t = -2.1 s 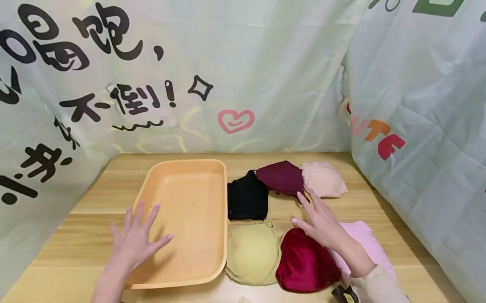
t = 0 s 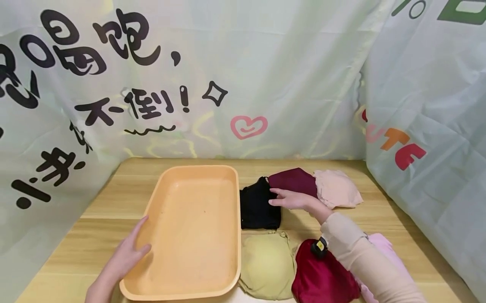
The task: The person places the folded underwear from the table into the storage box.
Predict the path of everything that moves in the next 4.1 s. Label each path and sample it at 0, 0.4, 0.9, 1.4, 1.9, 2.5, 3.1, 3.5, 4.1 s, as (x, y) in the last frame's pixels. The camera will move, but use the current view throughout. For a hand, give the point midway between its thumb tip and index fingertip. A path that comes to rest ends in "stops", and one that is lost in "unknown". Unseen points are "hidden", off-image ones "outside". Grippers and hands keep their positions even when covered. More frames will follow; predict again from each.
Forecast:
black folded bra: (260, 206) (260, 206) (255, 208) (256, 208) (255, 210) (260, 186) (256, 176) (237, 185) (217, 199)
right hand: (274, 195) (271, 193) (269, 188) (265, 185) (256, 188) (268, 169) (272, 158) (252, 166) (221, 185)

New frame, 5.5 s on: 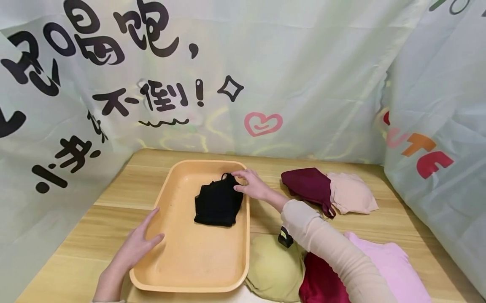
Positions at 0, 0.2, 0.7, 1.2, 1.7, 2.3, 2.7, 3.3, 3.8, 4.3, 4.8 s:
right hand: (235, 181) (237, 183) (240, 190) (242, 195) (247, 198) (253, 207) (260, 210) (271, 219) (276, 239) (275, 253) (270, 248)

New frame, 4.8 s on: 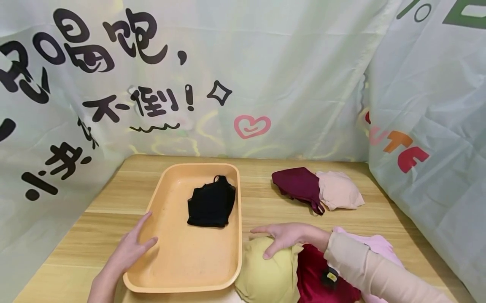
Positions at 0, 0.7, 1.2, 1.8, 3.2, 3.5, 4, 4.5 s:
yellow folded bra: (267, 269) (279, 250) (273, 235) (253, 222) (208, 244) (211, 246) (206, 251) (206, 251)
right hand: (262, 245) (275, 233) (274, 219) (263, 208) (214, 244) (221, 248) (240, 242) (250, 231)

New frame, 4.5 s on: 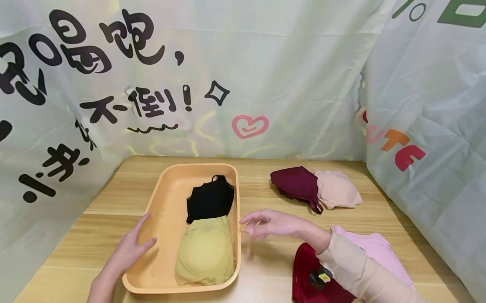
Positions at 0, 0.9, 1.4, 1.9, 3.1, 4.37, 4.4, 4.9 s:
right hand: (248, 230) (275, 197) (289, 179) (308, 164) (308, 174) (305, 185) (305, 183) (302, 174)

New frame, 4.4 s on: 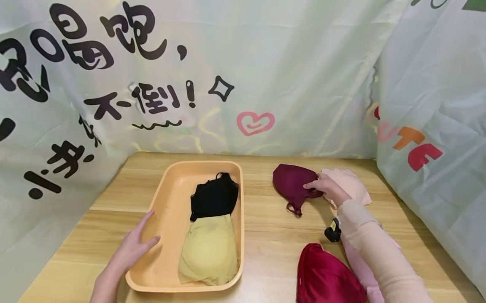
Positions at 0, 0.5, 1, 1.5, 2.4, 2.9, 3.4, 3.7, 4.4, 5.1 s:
plum purple folded bra: (295, 183) (294, 182) (291, 178) (284, 172) (272, 166) (265, 160) (252, 158) (243, 158) (225, 166) (215, 178)
right hand: (312, 182) (308, 173) (309, 170) (304, 164) (294, 159) (288, 154) (276, 153) (266, 153) (245, 161) (234, 173)

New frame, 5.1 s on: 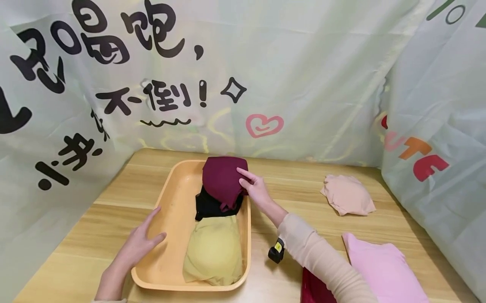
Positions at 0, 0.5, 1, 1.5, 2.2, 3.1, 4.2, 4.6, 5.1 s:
right hand: (242, 174) (236, 180) (234, 183) (237, 188) (250, 195) (269, 210) (293, 227) (303, 231) (316, 251)

